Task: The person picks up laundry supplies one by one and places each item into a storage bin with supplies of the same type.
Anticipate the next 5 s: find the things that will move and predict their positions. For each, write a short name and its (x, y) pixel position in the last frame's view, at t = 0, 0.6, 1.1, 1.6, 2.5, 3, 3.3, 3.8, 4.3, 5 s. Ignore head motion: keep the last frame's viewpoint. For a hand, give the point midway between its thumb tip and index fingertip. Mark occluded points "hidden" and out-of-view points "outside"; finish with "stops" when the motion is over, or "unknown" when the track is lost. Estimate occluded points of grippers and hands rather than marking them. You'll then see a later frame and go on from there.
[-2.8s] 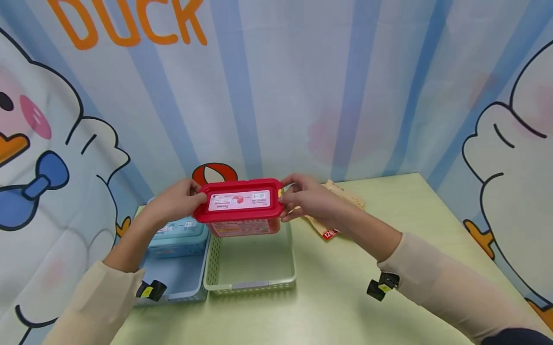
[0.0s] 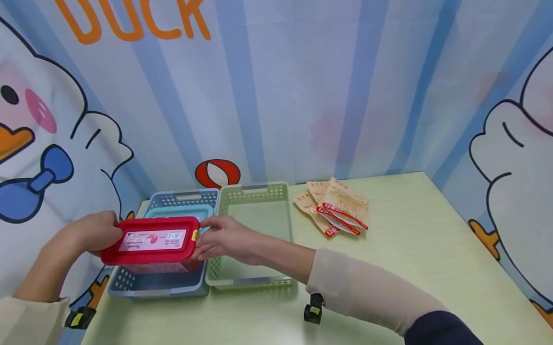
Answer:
red-lidded laundry pod box: (154, 244) (152, 254) (155, 260) (155, 265) stops
right hand: (202, 229) (200, 237) (200, 247) (200, 251) (201, 255) (203, 254) (204, 253) (211, 255) (229, 244) (260, 211)

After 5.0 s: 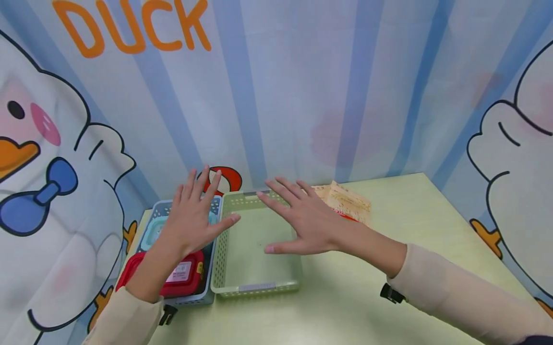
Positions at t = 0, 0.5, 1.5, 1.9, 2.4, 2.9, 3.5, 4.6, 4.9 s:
left hand: (231, 194) (246, 197) (266, 193) (274, 182) (300, 183) (319, 192) (328, 195) stops
right hand: (264, 216) (280, 202) (290, 192) (306, 175) (327, 163) (345, 163) (357, 176) (359, 188) (361, 186)

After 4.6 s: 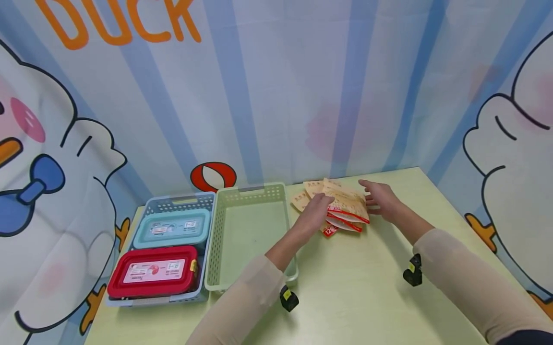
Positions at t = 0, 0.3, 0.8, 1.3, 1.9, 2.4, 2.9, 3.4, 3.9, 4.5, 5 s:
beige pouch with red stripe: (347, 201) (346, 199) (345, 197) (338, 193) (328, 179) (321, 173) (310, 173) (285, 177) (270, 178) (258, 189) (248, 199)
left hand: (324, 192) (323, 192) (321, 196) (317, 194) (308, 187) (299, 179) (287, 174) (265, 177) (254, 178) (242, 186) (236, 193)
right hand: (355, 183) (357, 182) (356, 180) (347, 178) (345, 163) (342, 154) (332, 156) (312, 162) (299, 164) (288, 173) (278, 180)

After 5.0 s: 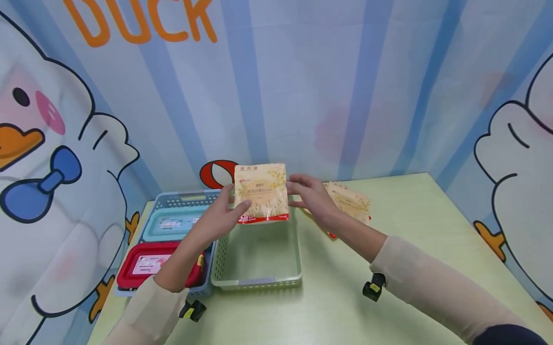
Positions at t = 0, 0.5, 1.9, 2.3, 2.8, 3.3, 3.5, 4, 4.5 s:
beige pouch with red stripe: (261, 194) (258, 198) (256, 217) (255, 220) (256, 226) stops
left hand: (245, 191) (244, 195) (246, 212) (247, 215) (251, 222) (252, 227) stops
right hand: (286, 180) (282, 184) (274, 200) (268, 206) (264, 211) (262, 215) (262, 216) stops

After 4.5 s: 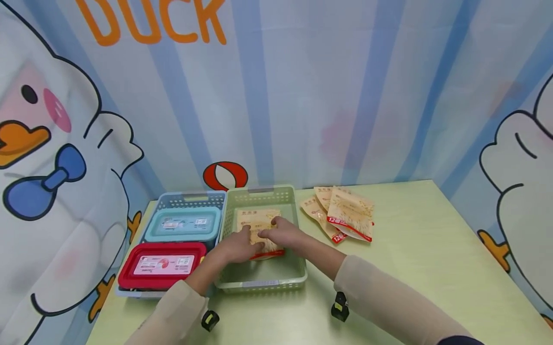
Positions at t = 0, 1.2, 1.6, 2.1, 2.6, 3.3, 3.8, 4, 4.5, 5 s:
left hand: (258, 231) (257, 230) (258, 230) (259, 229) (258, 230) (256, 230) (258, 229) (258, 229) (261, 228) (261, 218)

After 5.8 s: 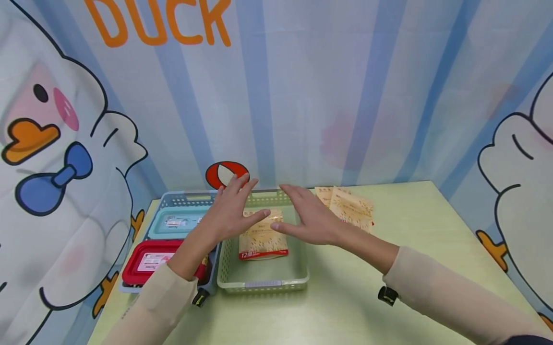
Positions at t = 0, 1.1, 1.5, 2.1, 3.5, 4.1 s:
left hand: (264, 194) (271, 172) (282, 163) (309, 168) (331, 190) (331, 193)
right hand: (276, 201) (309, 170) (322, 155) (351, 151) (368, 188) (366, 189)

